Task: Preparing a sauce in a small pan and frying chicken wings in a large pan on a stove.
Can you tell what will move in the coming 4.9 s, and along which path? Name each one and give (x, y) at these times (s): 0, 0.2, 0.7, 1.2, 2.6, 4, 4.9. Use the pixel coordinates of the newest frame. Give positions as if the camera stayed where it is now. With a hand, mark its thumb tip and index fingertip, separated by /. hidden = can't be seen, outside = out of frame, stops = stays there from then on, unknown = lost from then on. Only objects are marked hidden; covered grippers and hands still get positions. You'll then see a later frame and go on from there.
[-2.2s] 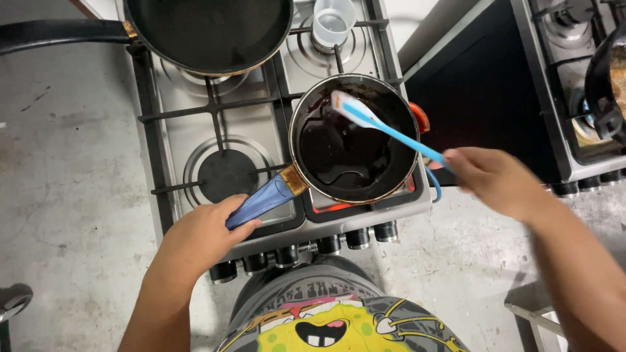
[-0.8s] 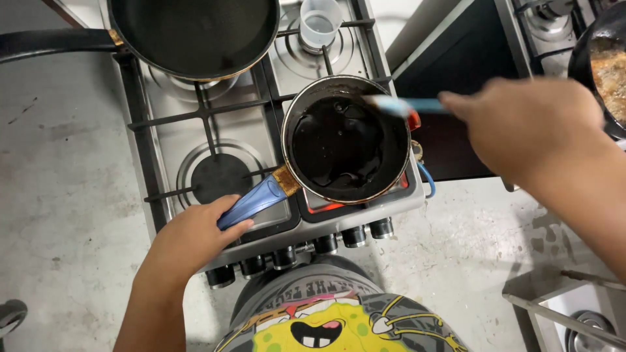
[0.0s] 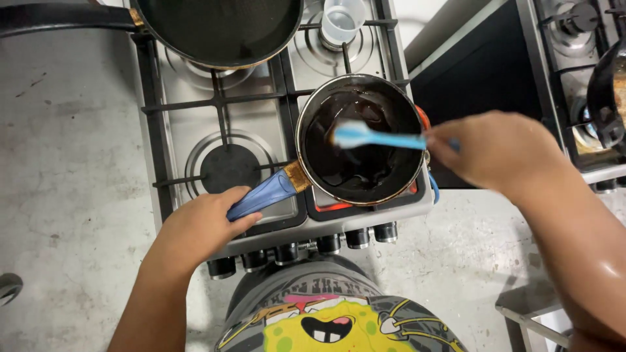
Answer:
blue and white silicone spatula: (396, 141) (455, 151) (414, 143) (392, 174) (443, 163) (395, 101) (415, 133)
small saucepan with blue handle: (360, 140) (360, 139) (359, 142) (362, 141) (360, 140) (374, 152) (371, 150)
left hand: (258, 217)/(248, 197) (259, 217)/(248, 195) (257, 217)/(247, 195) (255, 216)/(246, 195) (258, 216)/(246, 197) (271, 214)/(247, 193) (261, 203)/(238, 179)
right hand: (444, 145)/(442, 140) (457, 157)/(456, 150) (453, 166)/(450, 153) (436, 181)/(430, 166) (461, 173)/(462, 166) (449, 95)/(429, 94) (460, 160)/(451, 140)

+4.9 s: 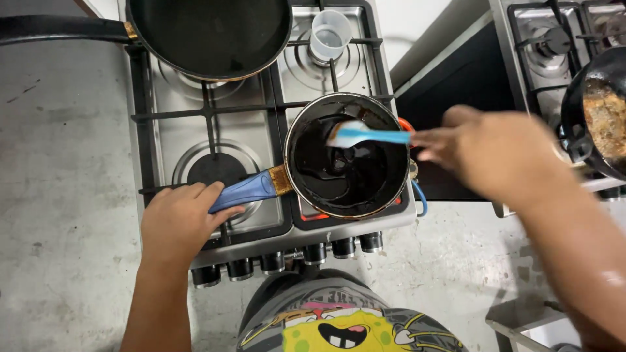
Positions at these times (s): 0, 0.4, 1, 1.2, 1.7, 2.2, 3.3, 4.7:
blue and white silicone spatula: (386, 137) (395, 153) (426, 182) (385, 165) (410, 117) (343, 153) (388, 158) (385, 167)
small saucepan with blue handle: (347, 155) (345, 149) (348, 149) (350, 152) (350, 165) (348, 173) (346, 159) (349, 159)
left hand: (240, 211)/(217, 188) (241, 210)/(216, 187) (243, 208)/(219, 186) (245, 211)/(221, 189) (236, 200)/(214, 212) (231, 201)/(210, 212) (229, 197)/(208, 212) (234, 196)/(210, 211)
right hand: (430, 162)/(422, 142) (438, 187)/(434, 172) (455, 205)/(454, 190) (440, 189)/(426, 173) (458, 114)/(446, 110) (379, 131)/(366, 129) (439, 169)/(427, 160) (431, 176)/(421, 163)

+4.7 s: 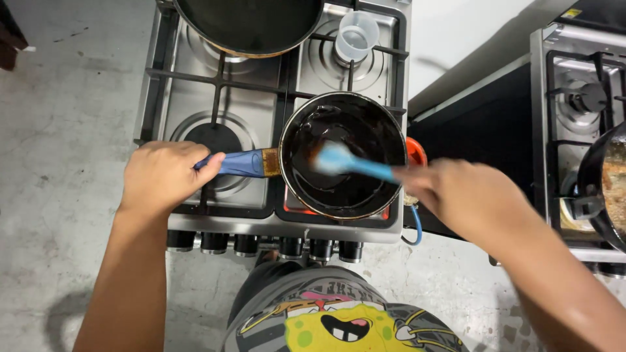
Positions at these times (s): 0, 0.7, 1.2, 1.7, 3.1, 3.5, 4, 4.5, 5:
blue and white silicone spatula: (374, 169) (406, 146) (427, 164) (388, 178) (408, 133) (404, 142) (373, 165) (426, 177) (378, 167)
small saucepan with blue handle: (342, 155) (340, 152) (336, 150) (339, 147) (342, 145) (341, 146) (342, 148) (340, 148) (339, 142)
right hand: (416, 188)/(410, 175) (463, 174)/(452, 156) (460, 160)/(458, 175) (429, 175)/(425, 173) (442, 152)/(443, 137) (437, 161)/(435, 154) (422, 172)/(425, 167) (449, 177)/(446, 174) (423, 176)/(426, 177)

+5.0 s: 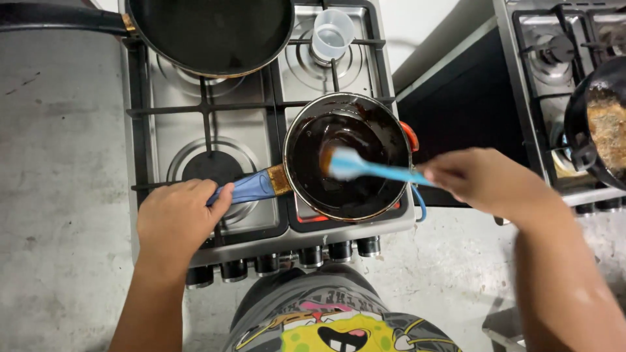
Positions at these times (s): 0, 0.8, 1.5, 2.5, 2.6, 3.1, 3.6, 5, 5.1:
blue and white silicone spatula: (389, 172) (351, 128) (423, 152) (436, 190) (453, 184) (451, 163) (445, 154) (446, 178) (459, 168)
small saucepan with blue handle: (347, 156) (347, 168) (351, 173) (351, 169) (351, 169) (351, 169) (352, 172) stops
right hand: (436, 176)/(437, 174) (405, 121)/(393, 113) (465, 169)/(452, 155) (475, 205)/(462, 190) (501, 208)/(489, 191) (489, 180)/(482, 163) (481, 168)/(483, 149) (482, 184)/(472, 171) (485, 182)/(477, 169)

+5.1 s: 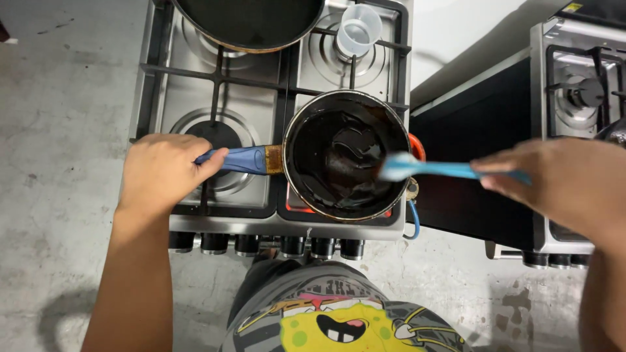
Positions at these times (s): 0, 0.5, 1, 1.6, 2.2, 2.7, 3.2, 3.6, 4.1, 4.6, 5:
blue and white silicone spatula: (450, 170) (449, 154) (363, 130) (401, 195) (402, 215) (433, 143) (413, 108) (334, 135) (389, 161) (437, 175) (423, 208)
right hand: (473, 186)/(469, 174) (490, 165)/(493, 152) (415, 151)/(401, 135) (448, 211)/(433, 198) (532, 219)/(503, 202) (485, 148)/(470, 138) (461, 108)/(445, 104) (391, 136)/(364, 120) (450, 163)/(418, 155) (494, 181)/(471, 173) (507, 203)/(460, 189)

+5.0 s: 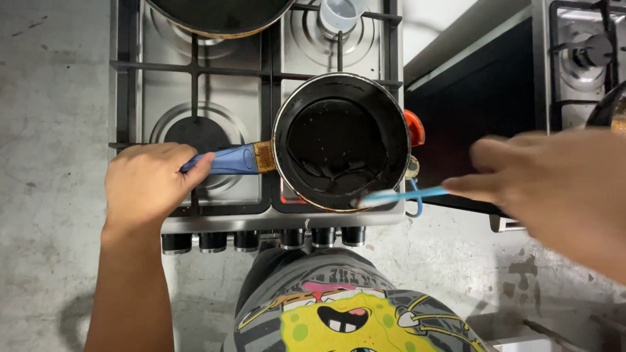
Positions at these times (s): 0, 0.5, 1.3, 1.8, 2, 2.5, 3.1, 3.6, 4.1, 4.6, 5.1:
blue and white silicone spatula: (421, 194) (437, 156) (391, 178) (434, 172) (425, 166) (434, 177) (436, 180) (427, 190) (471, 213) (472, 207) (362, 182)
small saucepan with blue handle: (341, 142) (343, 142) (344, 142) (343, 139) (341, 138) (341, 136) (345, 124) (346, 121) (339, 118) (307, 80) (307, 80)
left hand: (211, 155)/(186, 166) (213, 155)/(188, 164) (212, 156)/(185, 166) (212, 157)/(184, 168) (212, 157)/(183, 167) (212, 151)/(186, 159) (214, 142)/(186, 152) (218, 140)/(187, 153) (219, 132)/(189, 148) (218, 125)/(188, 98) (222, 157)/(176, 97)
right hand: (509, 185)/(459, 171) (492, 153)/(467, 151) (442, 187)/(427, 164) (470, 205)/(459, 184) (474, 197)/(466, 173) (491, 228)/(485, 201) (490, 243)/(486, 220) (484, 250)/(472, 231) (538, 278)/(523, 255) (502, 251)/(507, 227) (374, 244)/(387, 222)

